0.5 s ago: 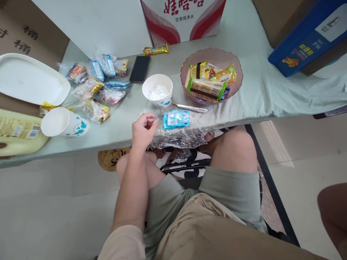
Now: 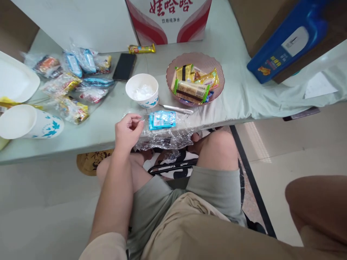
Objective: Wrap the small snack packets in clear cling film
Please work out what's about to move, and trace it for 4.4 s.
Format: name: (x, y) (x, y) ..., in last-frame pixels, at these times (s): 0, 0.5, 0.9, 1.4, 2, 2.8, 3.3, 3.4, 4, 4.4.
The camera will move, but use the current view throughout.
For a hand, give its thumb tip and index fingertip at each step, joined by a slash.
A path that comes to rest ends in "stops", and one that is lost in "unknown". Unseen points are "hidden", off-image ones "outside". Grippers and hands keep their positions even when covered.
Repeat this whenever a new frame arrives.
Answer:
light blue snack packets: (163, 120) (163, 120) (159, 121) (164, 117) (223, 86) (216, 92) stops
clear cling film sheet: (164, 131) (161, 134) (160, 136) (164, 130) (169, 125) (167, 126) (164, 127) (165, 126) (165, 127) (158, 126)
left hand: (143, 121)/(142, 118) (146, 125)/(149, 121) (151, 127)/(151, 119) (157, 124)/(153, 118) (157, 125)/(153, 118) (157, 125)/(154, 119) (140, 117)/(137, 112) (145, 127)/(143, 121) (144, 132)/(146, 130) (144, 136)/(143, 127)

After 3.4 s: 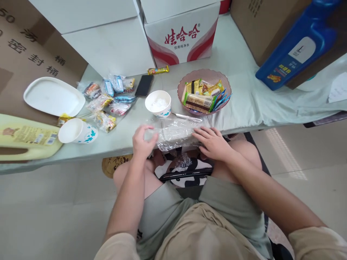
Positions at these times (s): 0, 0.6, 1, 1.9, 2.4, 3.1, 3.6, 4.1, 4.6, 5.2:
clear cling film sheet: (176, 133) (176, 133) (170, 133) (171, 134) (174, 131) (176, 133) (177, 135) (177, 133) (180, 131) (163, 153)
left hand: (159, 134)/(157, 129) (158, 138)/(159, 136) (158, 142)/(157, 134) (143, 132)/(147, 137) (147, 125)/(150, 129) (152, 127)/(154, 133) (149, 125)/(157, 134) (153, 130)/(153, 133) (156, 126)/(153, 123) (155, 150)/(155, 140)
right hand: (201, 146)/(192, 135) (201, 145)/(187, 134) (191, 140)/(183, 135) (188, 148)/(185, 132) (203, 132)/(197, 128) (201, 129)/(201, 132) (200, 132)/(201, 126) (202, 129)/(204, 120) (205, 129)/(207, 115) (174, 149)/(165, 127)

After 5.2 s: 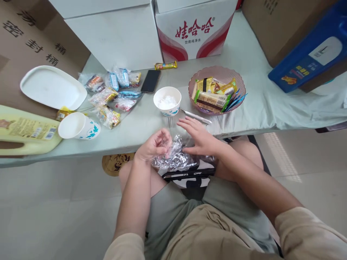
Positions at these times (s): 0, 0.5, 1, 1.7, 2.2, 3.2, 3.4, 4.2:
clear cling film sheet: (173, 153) (184, 132) (177, 139) (181, 136) (182, 130) (185, 124) (182, 127) (183, 138)
left hand: (168, 149)/(166, 138) (168, 128)/(176, 123) (169, 130)/(169, 131) (176, 134)/(166, 117) (175, 133)/(174, 130) (171, 134)/(169, 131) (160, 128)/(164, 120) (163, 129)/(167, 135)
right hand: (184, 149)/(175, 126) (185, 130)/(185, 131) (189, 133)/(185, 135) (188, 134)/(193, 113) (190, 132)/(187, 129) (195, 121)/(193, 122) (194, 124)/(191, 125) (201, 128)/(192, 134)

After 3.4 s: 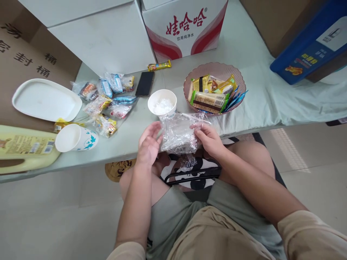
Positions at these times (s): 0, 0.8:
clear cling film sheet: (179, 133) (181, 145)
left hand: (156, 138)/(160, 127) (159, 138)/(165, 142)
right hand: (192, 129)/(190, 130) (199, 134)/(191, 141)

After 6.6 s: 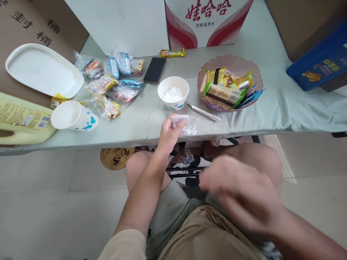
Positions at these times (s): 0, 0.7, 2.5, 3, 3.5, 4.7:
clear cling film sheet: (185, 126) (196, 128) hidden hidden hidden hidden
film-wrapped bundle of yellow snack packets: (108, 108) (108, 108) hidden (102, 115) (183, 124) (179, 118)
left hand: (185, 120)/(182, 120) (197, 124)/(188, 121) unknown
right hand: (209, 195)/(196, 197) (200, 125)/(203, 123) (186, 125)/(185, 134) (184, 128)/(185, 137) (202, 126)/(190, 116) (191, 138)/(192, 138)

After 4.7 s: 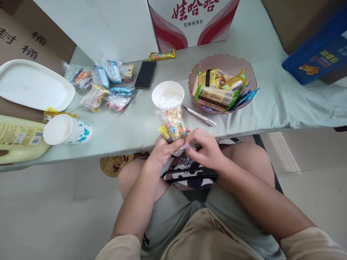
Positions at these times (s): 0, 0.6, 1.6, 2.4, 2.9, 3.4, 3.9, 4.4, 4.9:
film-wrapped bundle of yellow snack packets: (172, 126) (188, 144) (189, 139) (187, 137) (184, 139) (178, 129) (171, 126) (168, 121) (159, 122)
slim white utility knife: (200, 116) (200, 116) (200, 116) (200, 116) (200, 116) (199, 116) (201, 120) (194, 124) (185, 135)
left hand: (184, 140)/(184, 124) (187, 163)/(195, 150) (184, 158)/(191, 139) (190, 151)/(188, 129) (188, 147)/(177, 122) (182, 137)/(177, 125) (177, 135)/(173, 125) (175, 133)/(173, 124) (168, 129)/(157, 118)
right hand: (186, 147)/(186, 147) (192, 137)/(190, 118) (199, 130)/(198, 120) (193, 134)/(189, 120) (190, 137)/(176, 130) (205, 125)/(198, 122) (206, 129)/(201, 120) (198, 129)/(193, 136) (189, 142)/(191, 150)

